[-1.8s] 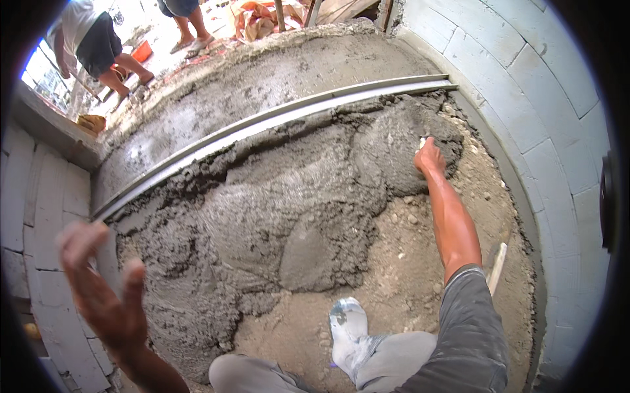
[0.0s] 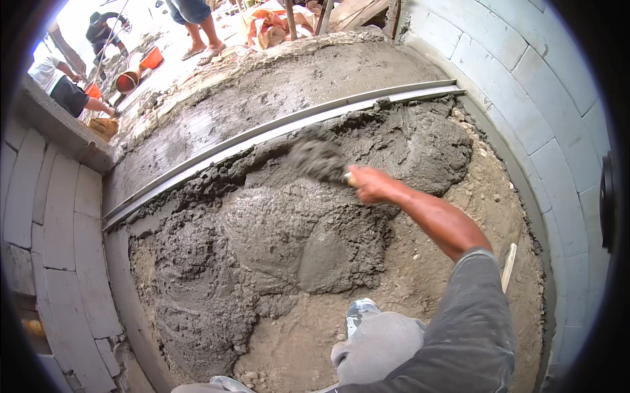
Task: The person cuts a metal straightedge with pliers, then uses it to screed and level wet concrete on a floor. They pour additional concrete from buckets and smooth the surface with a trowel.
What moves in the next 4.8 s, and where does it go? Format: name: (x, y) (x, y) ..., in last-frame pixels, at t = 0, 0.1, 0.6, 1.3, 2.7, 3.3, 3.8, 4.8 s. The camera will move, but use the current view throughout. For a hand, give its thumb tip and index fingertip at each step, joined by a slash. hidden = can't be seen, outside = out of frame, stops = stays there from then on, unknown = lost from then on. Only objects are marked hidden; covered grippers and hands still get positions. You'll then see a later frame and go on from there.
metal trowel with pale wooden handle: (333, 169) (291, 197) (392, 133) (251, 185) (230, 205) (243, 180) (199, 224) (200, 267)
left hand: (221, 367)/(225, 366) (225, 366)/(230, 366) (227, 383)/(236, 386) (232, 392)/(239, 390) (259, 390)/(261, 384) (260, 391)/(262, 385) (258, 390)/(258, 385) outside
right hand: (361, 189)/(355, 182) (322, 210)/(319, 206) (397, 153)/(399, 145) (276, 213)/(274, 200) (253, 227)/(250, 214) (250, 208)/(258, 200) (219, 250)/(217, 240) (201, 284)/(207, 275)

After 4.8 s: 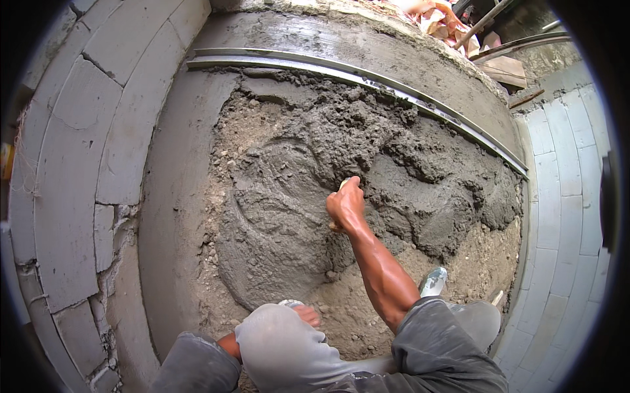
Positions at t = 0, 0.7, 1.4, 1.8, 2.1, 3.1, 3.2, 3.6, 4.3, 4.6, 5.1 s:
metal trowel with pale wooden handle: (349, 177) (318, 168) (398, 150) (325, 167) (289, 164) (274, 99) (268, 110) (268, 135) (260, 166) (263, 219) (243, 243)
left hand: (285, 341)/(287, 334) (294, 339)/(296, 333) (315, 330)/(316, 323) (312, 334)/(312, 328) (313, 334)/(313, 328) (318, 327)/(318, 321) (318, 327)/(318, 321) (317, 335)/(319, 328) (324, 322)/(327, 315) (327, 311)/(336, 307) (320, 317)/(318, 315)
right hand: (337, 194)/(349, 188) (302, 190)/(315, 184) (387, 174)/(395, 166) (324, 192)/(334, 182) (294, 196)/(298, 184) (282, 107)/(296, 111) (281, 118)/(295, 122) (287, 134)/(301, 128) (283, 161)/(301, 171) (284, 216)/(305, 220) (270, 242)/(280, 234)

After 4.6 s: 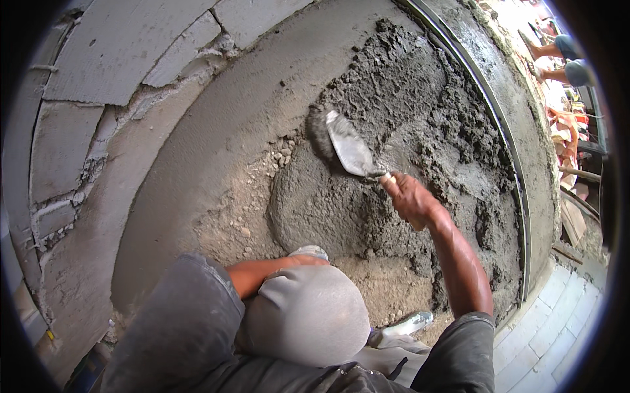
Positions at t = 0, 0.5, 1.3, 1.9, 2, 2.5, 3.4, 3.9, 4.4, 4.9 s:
metal trowel with pale wooden handle: (359, 161) (321, 167) (423, 33) (331, 124) (329, 146) (361, 114) (398, 189) (455, 143) (486, 173) (479, 245)
left hand: (324, 279)/(332, 280) (318, 281)/(318, 278) (313, 292)/(316, 285) (316, 291)/(317, 285) (316, 291)/(317, 286) (313, 289)/(315, 285) (308, 286)/(314, 281) stops
right hand: (385, 176)/(392, 192) (350, 186)/(364, 187) (435, 53)/(441, 56) (380, 142)/(372, 139) (369, 168)/(364, 159) (383, 139)/(390, 143) (407, 219)/(416, 221) (446, 168)/(449, 170) (480, 192)/(480, 192) (475, 248)/(466, 253)

